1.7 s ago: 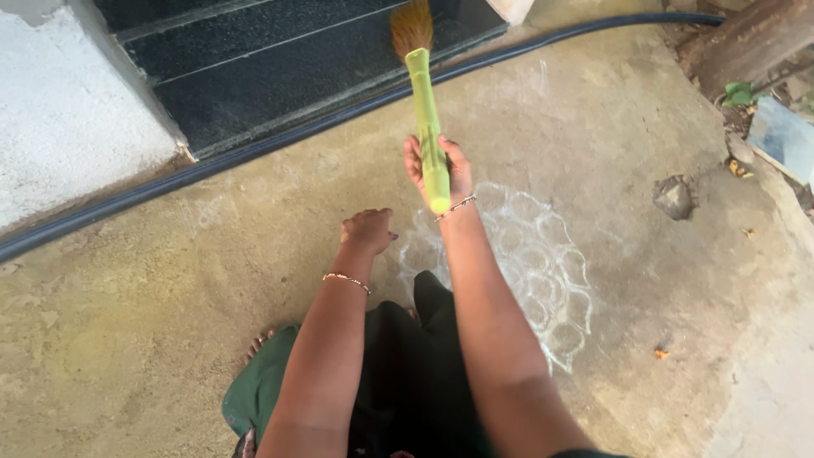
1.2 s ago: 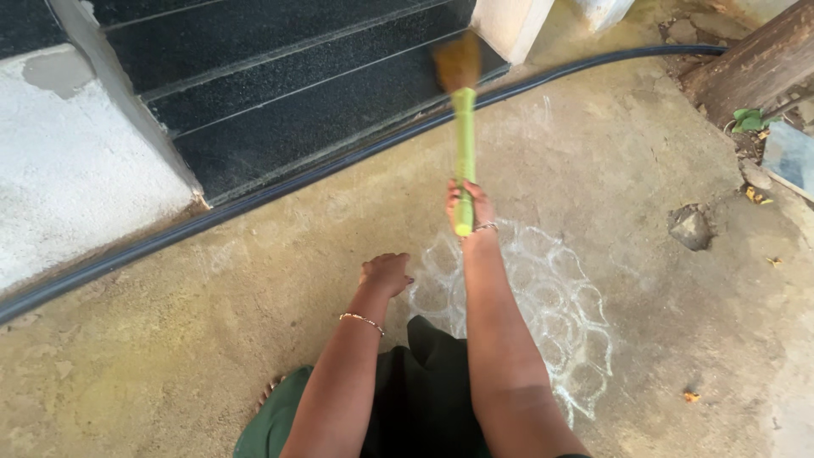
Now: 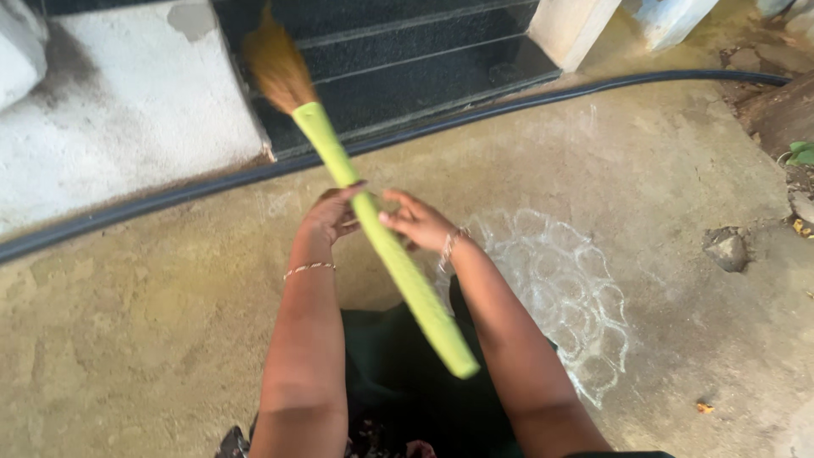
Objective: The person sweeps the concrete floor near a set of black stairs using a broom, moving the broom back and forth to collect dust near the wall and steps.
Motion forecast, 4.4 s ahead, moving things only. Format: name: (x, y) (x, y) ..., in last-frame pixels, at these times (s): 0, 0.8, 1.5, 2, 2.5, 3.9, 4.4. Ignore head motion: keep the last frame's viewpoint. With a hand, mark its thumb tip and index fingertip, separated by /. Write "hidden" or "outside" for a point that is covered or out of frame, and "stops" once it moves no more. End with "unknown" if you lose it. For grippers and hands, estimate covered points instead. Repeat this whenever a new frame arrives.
grass broom with lime green handle: (350, 182) (351, 234) (426, 213) (395, 222) (476, 204) (436, 217) (489, 212)
left hand: (362, 185)/(362, 191) (370, 242)/(351, 234) (383, 232)/(374, 204) (385, 238)/(374, 206) (418, 245)/(410, 199) (430, 228)/(420, 182) (453, 243)/(440, 192)
right hand: (384, 219)/(387, 194) (362, 265)/(363, 237) (421, 228)/(423, 205) (398, 244)/(401, 210) (464, 222)/(474, 203) (436, 241)/(444, 201) (482, 234)/(499, 201)

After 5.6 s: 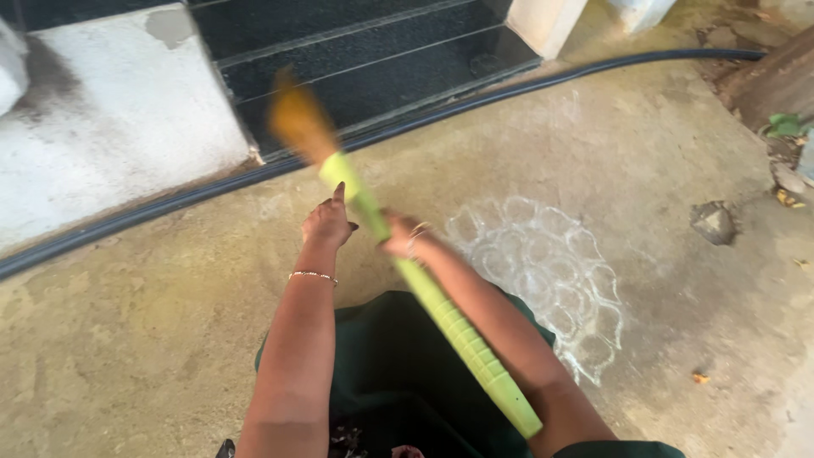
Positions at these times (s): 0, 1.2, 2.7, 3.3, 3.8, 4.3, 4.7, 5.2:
grass broom with lime green handle: (371, 216) (344, 266) (503, 192) (357, 195) (449, 187) (451, 175) (387, 190) (420, 168)
left hand: (351, 228)/(339, 181) (336, 223)/(348, 199) (398, 215)/(406, 192) (368, 218)/(349, 191) (374, 229)/(363, 203) (409, 190)/(409, 193) (376, 183)/(381, 195) (423, 189)/(422, 191)
right hand: (383, 250)/(384, 210) (350, 295)/(349, 265) (495, 183)/(496, 187) (366, 220)/(363, 186) (445, 190)/(444, 194) (447, 189)/(453, 172) (406, 229)/(412, 192) (452, 197)/(463, 177)

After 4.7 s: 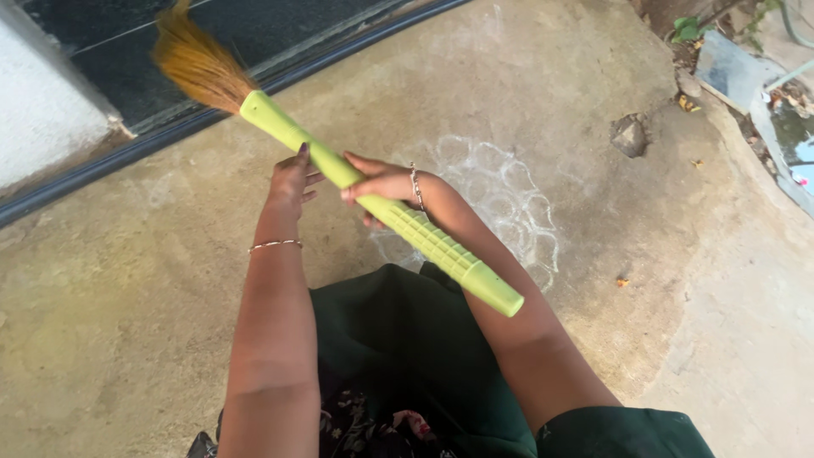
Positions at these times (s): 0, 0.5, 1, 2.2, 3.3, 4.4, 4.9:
grass broom with lime green handle: (318, 155) (352, 122) (364, 88) (427, 14) (435, 43) (347, 150) (352, 162)
left hand: (303, 146)/(312, 157) (360, 145)/(359, 147) (334, 162)/(332, 155) (355, 178)/(346, 162) (318, 180)/(309, 160) (376, 199)/(371, 151) (295, 206)/(277, 158)
right hand: (348, 199)/(348, 152) (395, 153)/(404, 125) (343, 145)/(341, 145) (418, 78)/(414, 76) (420, 89)/(422, 91) (363, 152)/(356, 149) (355, 180)/(354, 180)

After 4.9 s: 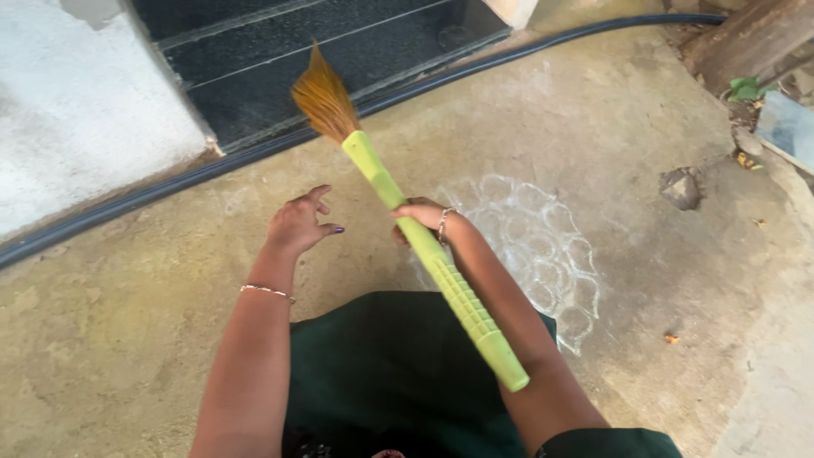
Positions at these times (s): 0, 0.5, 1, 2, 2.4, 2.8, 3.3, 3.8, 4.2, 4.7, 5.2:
grass broom with lime green handle: (393, 197) (364, 214) (343, 256) (365, 252) (435, 233) (415, 240) (463, 246) (507, 256) (495, 246) (451, 239) (501, 237)
left hand: (338, 232)/(328, 188) (326, 212)/(316, 204) (340, 235)/(319, 238) (362, 240)/(350, 229) (384, 235)/(372, 223) (384, 231)/(374, 220) (404, 230)/(394, 220) (428, 228)/(417, 210) (442, 223)/(432, 206) (442, 217)/(430, 204) (439, 214)/(427, 203)
right hand: (395, 213)/(393, 214) (370, 245)/(367, 204) (346, 275)/(356, 232) (355, 260)/(361, 231) (424, 228)/(441, 207) (405, 244)/(418, 213) (450, 251)/(467, 221) (494, 250)/(504, 242) (483, 240)/(494, 231) (441, 244)/(446, 224) (490, 230)/(503, 222)

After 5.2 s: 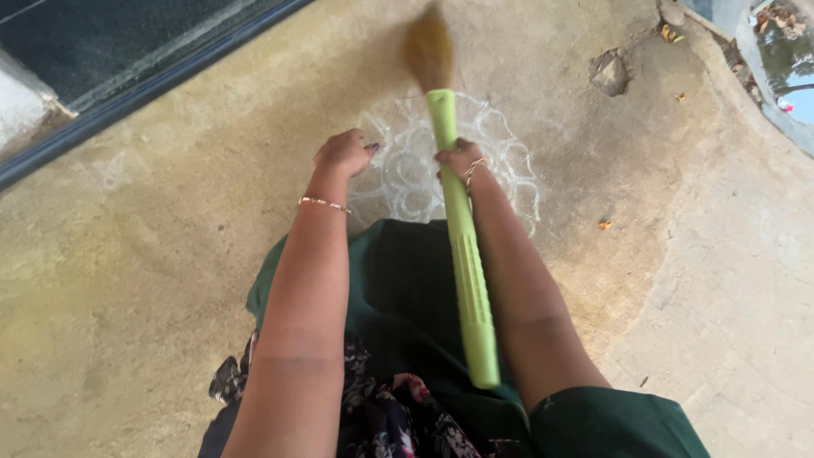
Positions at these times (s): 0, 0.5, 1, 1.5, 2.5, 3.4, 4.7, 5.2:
grass broom with lime green handle: (449, 163) (393, 170) (453, 163) (415, 177) (411, 164) (390, 159) (421, 161) (366, 191)
left hand: (377, 146)/(360, 135) (388, 151)/(373, 140) (388, 154)/(373, 138) (386, 157)/(373, 141) (383, 153)/(371, 117) (384, 145)/(383, 119) (382, 165)/(369, 143) (355, 176)/(356, 163)
right hand: (436, 158)/(449, 145) (385, 182)/(390, 153) (440, 166)/(454, 145) (403, 185)/(415, 156) (398, 170)/(413, 143) (382, 174)/(385, 153) (411, 164)/(421, 139) (366, 209)/(367, 163)

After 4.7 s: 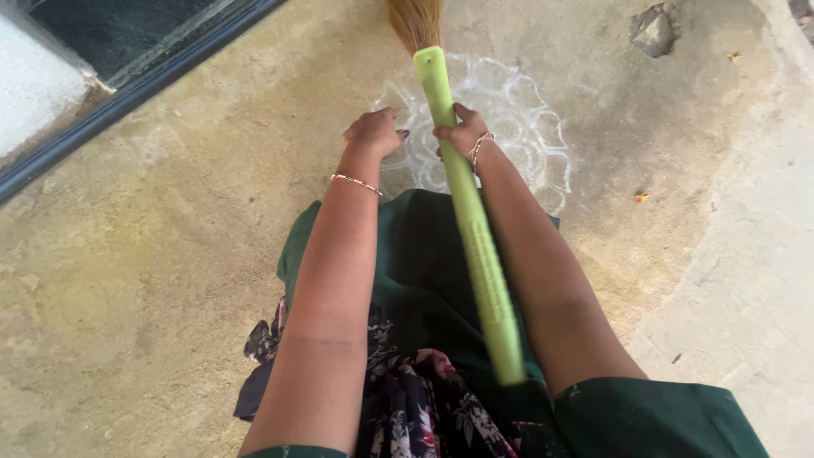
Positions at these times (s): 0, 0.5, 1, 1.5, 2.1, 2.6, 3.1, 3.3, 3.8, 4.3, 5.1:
grass broom with lime green handle: (446, 130) (390, 163) (428, 129) (395, 150) (378, 149) (420, 139) (321, 179) (326, 172) (403, 128) (372, 155) (403, 124)
left hand: (405, 135)/(392, 113) (378, 147)/(379, 134) (378, 143)/(375, 117) (378, 145)/(375, 121) (369, 140)/(375, 133) (349, 145)/(356, 134) (361, 128)/(353, 110) (347, 146)/(335, 134) (344, 142)/(334, 127) (369, 133)/(359, 121) (369, 132)/(364, 105)
right hand: (436, 133)/(446, 107) (389, 182)/(390, 134) (412, 150)/(443, 106) (394, 174)/(400, 126) (385, 179)/(380, 126) (411, 153)/(424, 106) (334, 211)/(325, 181) (335, 200)/(319, 164) (392, 142)/(405, 109) (379, 183)/(378, 137) (398, 127)/(402, 98)

